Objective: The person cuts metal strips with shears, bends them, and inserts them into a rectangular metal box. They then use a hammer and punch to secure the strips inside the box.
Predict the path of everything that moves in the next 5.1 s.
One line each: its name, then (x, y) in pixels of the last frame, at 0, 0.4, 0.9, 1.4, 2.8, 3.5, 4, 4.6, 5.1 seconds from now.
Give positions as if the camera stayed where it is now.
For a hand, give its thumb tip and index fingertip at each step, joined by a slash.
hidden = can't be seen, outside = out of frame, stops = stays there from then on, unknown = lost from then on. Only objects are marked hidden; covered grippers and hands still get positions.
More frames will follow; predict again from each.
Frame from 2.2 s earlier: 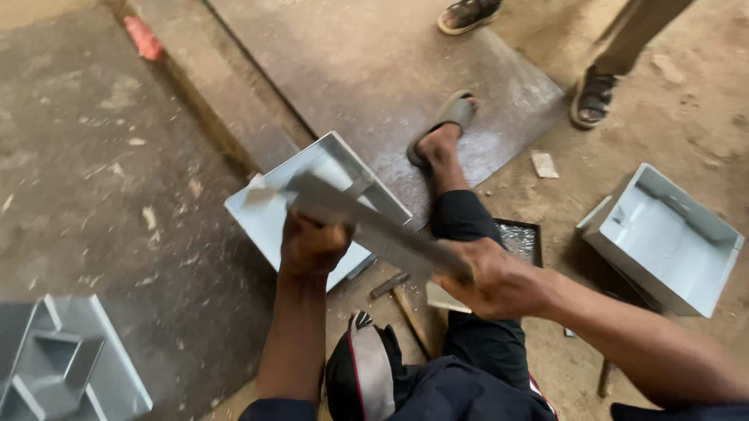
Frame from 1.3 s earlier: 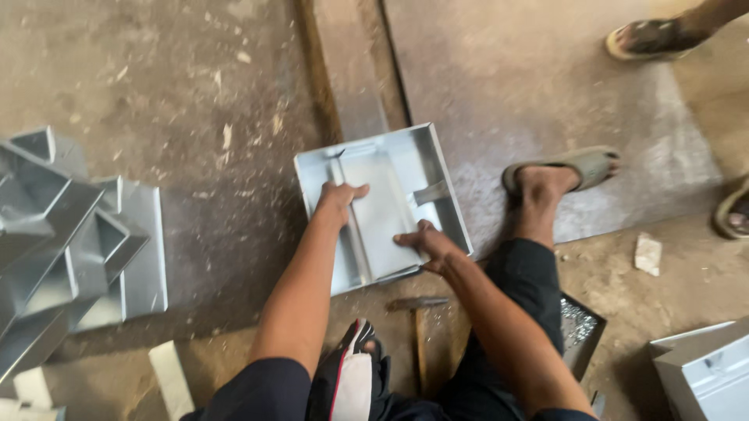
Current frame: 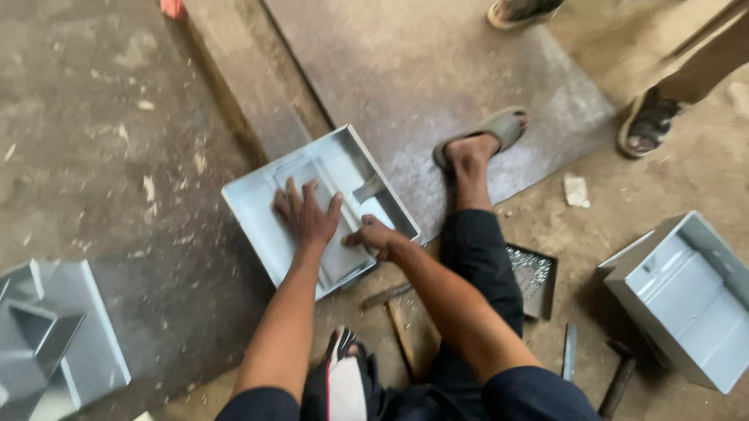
left hand: (341, 196)/(316, 179) (342, 202)/(322, 180) (343, 203)/(325, 182) (342, 206)/(324, 184) (343, 203)/(325, 181) (343, 206)/(330, 187) (344, 207)/(320, 180) (344, 203)/(338, 188) (341, 204)/(339, 192)
right hand: (342, 239)/(351, 230) (349, 242)/(366, 231) (355, 237)/(369, 242) (357, 236)/(369, 235) (356, 239)/(369, 228) (348, 268)/(361, 255) (330, 277)/(351, 260) (337, 270)/(357, 251) (409, 234)/(412, 224)

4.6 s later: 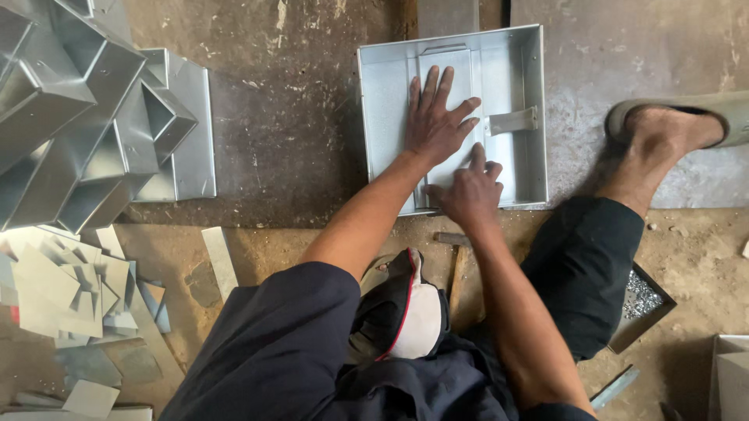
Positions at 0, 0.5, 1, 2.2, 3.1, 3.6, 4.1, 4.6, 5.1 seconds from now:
square galvanized metal box: (452, 120) (446, 122) (435, 122) (464, 103) (437, 118) (433, 137) (437, 135) (433, 137) (434, 126)
short dark steel punch: hidden hidden (354, 273) (356, 265) (441, 206) (437, 216) stops
left hand: (477, 121)/(481, 100) (474, 120)/(479, 105) (469, 120)/(473, 108) (358, 269)/(346, 259) (444, 218)/(439, 204) (428, 204)/(437, 209) (427, 199)/(437, 208) (421, 208)/(435, 213) (422, 208)/(433, 209)
right hand: (432, 190)/(462, 181) (530, 191)/(539, 181) (516, 190)/(524, 178) (604, 280)/(600, 276) (560, 267)/(559, 265) (463, 232)/(463, 229) (482, 221)/(488, 213) (512, 222)/(497, 214) (455, 190)/(469, 187)

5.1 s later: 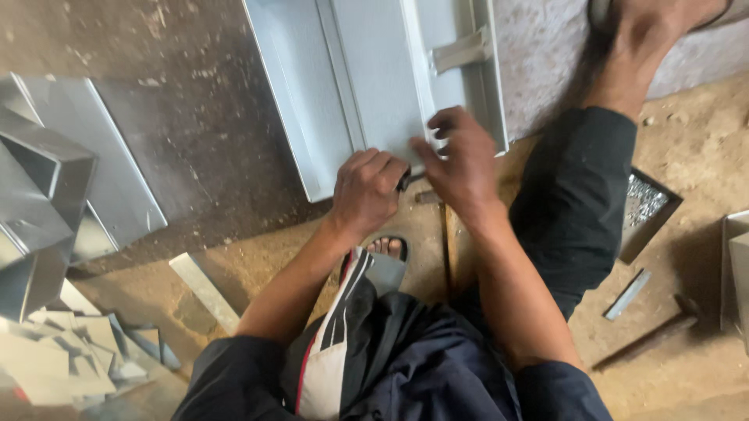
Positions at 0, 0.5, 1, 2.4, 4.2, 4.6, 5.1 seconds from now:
hammer with light wooden handle: (446, 229) (446, 229) (446, 229) (535, 196) (505, 199) (466, 217) (477, 218)
short dark steel punch: (404, 180) (382, 154) (395, 60) (449, 136) (447, 147) (440, 130) (453, 113)
left hand: (387, 173)/(399, 171) (408, 162)/(401, 154) (410, 74)/(405, 54) (448, 149)/(453, 143) (445, 139)/(461, 146) (440, 146)/(448, 126) (458, 125)/(455, 114)
right hand: (418, 143)/(433, 136) (406, 123)/(417, 120) (404, 138)/(419, 121) (531, 226)/(514, 254) (554, 240)/(546, 271) (476, 237)/(490, 229) (589, 214)/(591, 214)

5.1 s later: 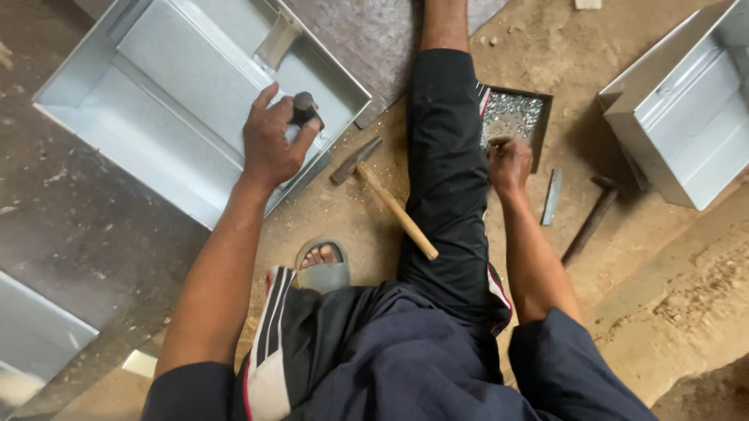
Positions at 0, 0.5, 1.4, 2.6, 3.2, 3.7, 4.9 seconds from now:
square galvanized metal box: (201, 88) (214, 90) (222, 89) (216, 72) (225, 70) (228, 80) (228, 80)
hammer with light wooden handle: (382, 194) (382, 194) (382, 194) (382, 194) (377, 186) (373, 180) outside
short dark steel punch: (304, 110) (266, 198) (297, 213) (289, 195) (248, 61) (246, 72) (251, 74)
left hand: (314, 119)/(309, 110) (279, 203)/(264, 195) (291, 198)/(290, 194) (303, 164)/(289, 150) (238, 55)/(242, 34) (231, 51)/(238, 38) (233, 60)/(237, 37)
right hand: (490, 142)/(491, 141) (516, 129)/(517, 127) (326, 180)/(326, 175) (334, 140)/(341, 123) (330, 137)/(342, 125) (383, 201)/(390, 192) (263, 17)/(283, 59)

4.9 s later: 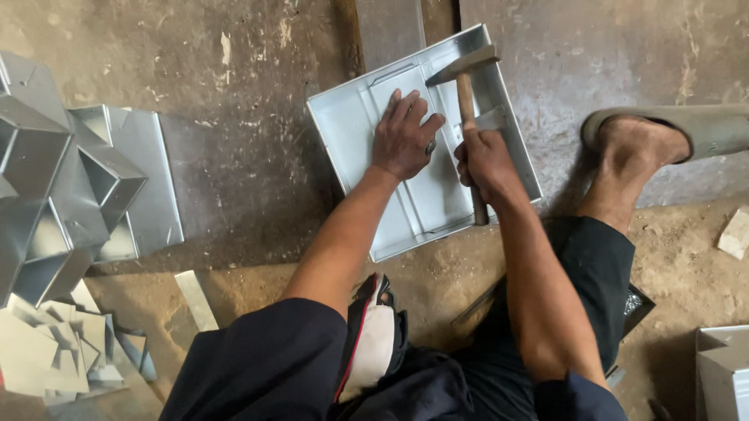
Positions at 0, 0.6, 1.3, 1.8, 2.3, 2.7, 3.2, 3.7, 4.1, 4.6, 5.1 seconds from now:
hammer with light wooden handle: (466, 103) (441, 228) (440, 254) (469, 166) (452, 166) (450, 164) (468, 197) (481, 361) (448, 283) (541, 287) (463, 315)
short dark steel punch: (429, 146) hidden hidden hidden (401, 115) (432, 230) (432, 223) (434, 228) (436, 221) (441, 221) (448, 203)
left hand: (424, 130)/(440, 119) (444, 133)/(449, 118) (447, 131)/(455, 116) (442, 129)/(451, 118) (419, 112)/(406, 130) (430, 231)/(436, 230) (426, 222)/(428, 226) (436, 218)/(427, 224) (435, 215)/(432, 220) (437, 213)/(436, 218) (441, 210)/(448, 201)
right hand: (470, 121)/(463, 153) (455, 199)/(469, 233) (439, 223)/(451, 251) (471, 135)/(469, 153) (455, 135)/(455, 160) (453, 133)/(452, 148) (491, 164)/(501, 168) (489, 321)/(481, 328) (489, 290)/(485, 313) (598, 315)/(570, 333) (470, 328)/(476, 330)

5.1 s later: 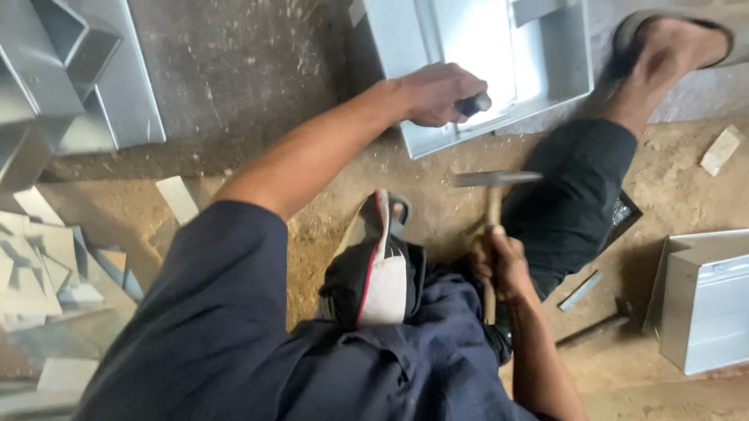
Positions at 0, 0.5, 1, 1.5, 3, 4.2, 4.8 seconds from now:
square galvanized metal box: (480, 41) (471, 20) (433, 67) (431, 73) (433, 6) (429, 41) (433, 40)
hammer with light wooden handle: (494, 213) (476, 215) stops
short dark steel punch: (474, 104) (454, 138) (354, 3) (342, 156) (460, 90) (419, 149) (419, 146)
left hand: (464, 112)/(474, 102) (443, 148)/(449, 135) outside (362, 147)/(345, 146) (462, 68)/(473, 65) (407, 137)/(430, 135) (410, 138)/(432, 136)
right hand: (478, 237)/(481, 240) (556, 79)/(563, 86) (522, 111)/(540, 108) (473, 146)/(465, 167) (588, 204)/(579, 200) (452, 149)/(455, 146) (477, 145)/(483, 126)

